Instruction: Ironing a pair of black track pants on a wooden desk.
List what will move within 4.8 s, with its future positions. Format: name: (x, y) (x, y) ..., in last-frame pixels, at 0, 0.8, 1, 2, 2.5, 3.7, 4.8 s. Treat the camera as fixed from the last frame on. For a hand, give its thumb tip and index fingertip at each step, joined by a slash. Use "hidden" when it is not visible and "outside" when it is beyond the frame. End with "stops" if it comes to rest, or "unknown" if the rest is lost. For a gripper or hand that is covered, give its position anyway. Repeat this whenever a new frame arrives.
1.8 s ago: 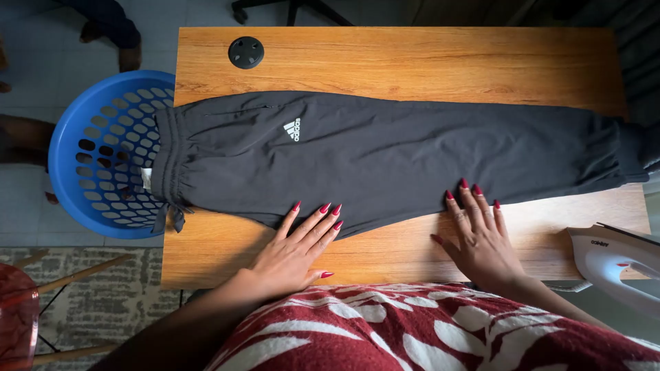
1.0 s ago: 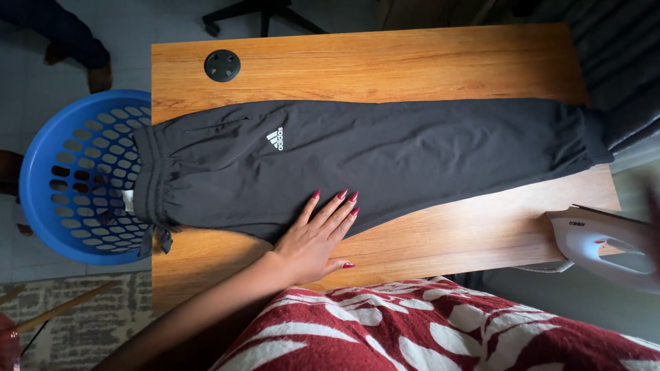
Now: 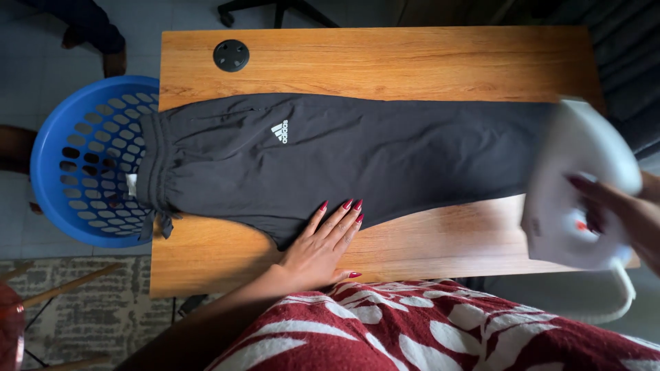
white clothes iron: (494, 220) (369, 177) (360, 179) (310, 183) (303, 188) (371, 192) (433, 175)
left hand: (354, 275)/(358, 216) (344, 285)/(346, 236) (342, 277)/(348, 236) (328, 288)/(337, 242) (316, 273)/(318, 248) (325, 238)/(299, 164) (332, 238)/(316, 165)

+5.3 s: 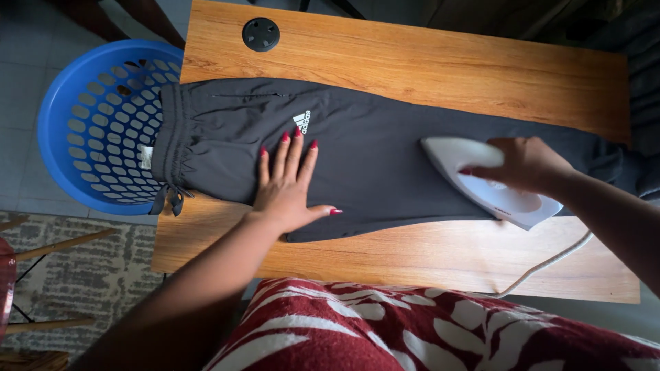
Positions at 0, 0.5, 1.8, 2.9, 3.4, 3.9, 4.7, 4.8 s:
white clothes iron: (493, 180) (523, 175) hidden hidden (521, 178) (459, 188) (431, 184) (434, 181)
left hand: (335, 214)/(315, 144) (329, 216)/(310, 141) (329, 215)/(313, 139) (348, 263)/(362, 211) (340, 266)/(345, 214) (333, 271)/(342, 218) stops
right hand: (463, 173)/(487, 160) (493, 166)/(514, 155) unknown

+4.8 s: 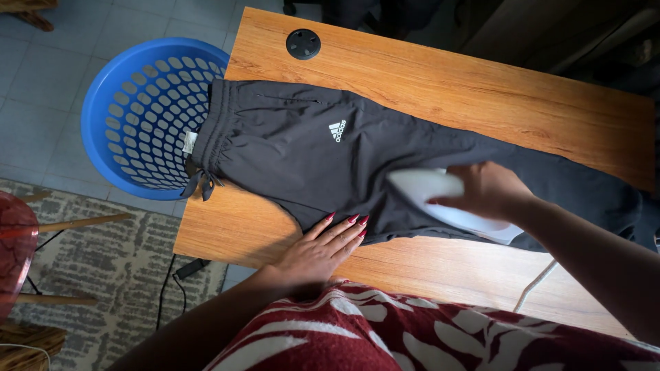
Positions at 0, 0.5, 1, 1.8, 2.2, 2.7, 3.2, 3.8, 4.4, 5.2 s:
white clothes iron: (459, 203) (452, 202) (438, 208) (415, 202) (397, 207) (377, 208) (362, 205) (345, 193) (361, 194) (402, 163)
left hand: (349, 283)/(361, 231) (349, 282)/(360, 233) (347, 276)/(361, 231) (337, 285)/(352, 244) (329, 233)/(309, 164) (319, 233)/(300, 157) (312, 228)/(291, 156) (306, 227)/(275, 154) (303, 226)/(272, 153) (299, 227)/(269, 154)
right hand: (428, 208)/(443, 182) (421, 207)/(436, 179) (409, 219)/(419, 186) (383, 207)/(399, 179) (367, 214)/(385, 187) (345, 217)/(360, 186) (331, 220)/(344, 188) (313, 200)/(337, 173) (330, 199)/(352, 174) (367, 153)/(398, 143)

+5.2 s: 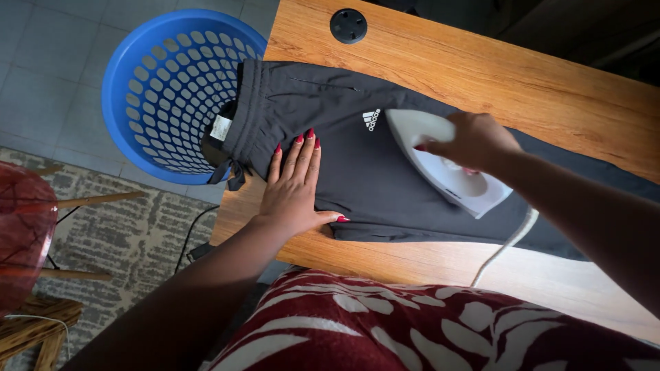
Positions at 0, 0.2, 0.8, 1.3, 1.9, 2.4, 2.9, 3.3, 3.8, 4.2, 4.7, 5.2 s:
white clothes iron: (451, 161) (487, 172) (509, 171) (605, 193) (604, 193) (637, 211) (533, 206) (569, 207) (584, 212) (498, 205) (436, 197) (405, 189)
left hand: (340, 219)/(315, 142) (340, 220)/(316, 143) (405, 197)/(398, 116) (408, 198)/(408, 119) (413, 207)/(414, 126) (412, 210)/(414, 132) (426, 244)/(440, 176) (409, 252)/(431, 204) (382, 271)/(395, 221) (380, 280)/(385, 230) (368, 277)/(371, 231) (359, 279)/(365, 234)
right hand: (417, 149)/(445, 140) (455, 157)/(479, 155) (479, 164)/(501, 145) (573, 193)/(590, 171) (567, 194)/(590, 170) (619, 215)/(643, 190) (501, 215)/(515, 185) (534, 197)/(566, 183) (547, 198)/(581, 198) (467, 205)/(490, 182) (402, 203)/(424, 174) (368, 196)/(396, 166)

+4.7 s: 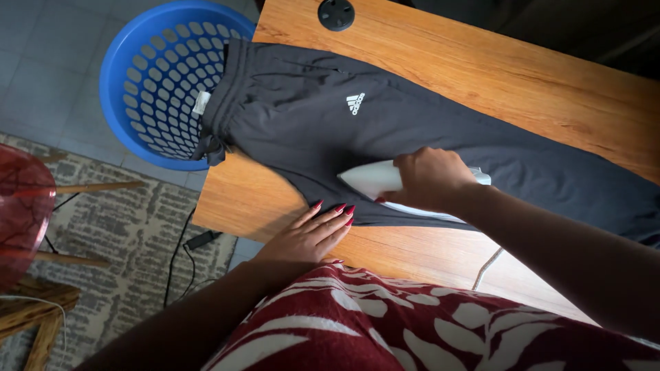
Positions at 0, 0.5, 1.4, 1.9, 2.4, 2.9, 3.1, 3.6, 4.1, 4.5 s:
white clothes iron: (412, 190) (381, 181) (346, 160) (428, 181) (419, 174) (495, 193) (472, 172) (554, 184) (600, 196) (629, 216)
left hand: (342, 269)/(347, 222) (332, 270)/(340, 225) (329, 271)/(338, 226) (331, 265)/(345, 225) (343, 194)/(333, 121) (362, 203)/(360, 127) (375, 210)/(377, 131) (372, 213)/(381, 135) (387, 225)/(409, 145) (385, 227)/(408, 146)
right hand: (377, 194)/(403, 167) (343, 186)/(375, 158) (309, 164)/(345, 136) (387, 178)/(423, 161) (384, 168)/(420, 149) (457, 178)/(495, 169) (438, 157)/(479, 148) (517, 170)/(554, 168) (560, 194)/(590, 173) (590, 206)/(627, 194)

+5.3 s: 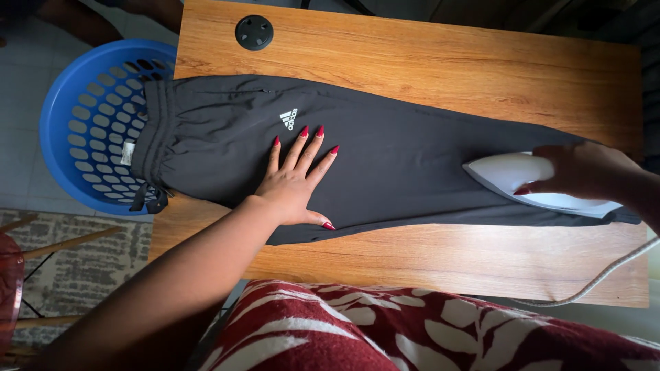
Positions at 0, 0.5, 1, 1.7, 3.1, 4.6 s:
white clothes iron: (547, 184) (575, 188) (500, 190) (553, 187) (404, 190) (302, 175)
left hand: (327, 231)/(335, 148) (327, 231)/(337, 149) (328, 231)/(338, 148) (329, 232)/(338, 149) (324, 229)/(308, 146) (277, 227)/(229, 161)
right hand: (518, 194)/(534, 163) (544, 192)/(568, 171) (473, 199)/(489, 169) (535, 190)/(563, 175) (370, 210)/(390, 175) (261, 178)/(301, 159)

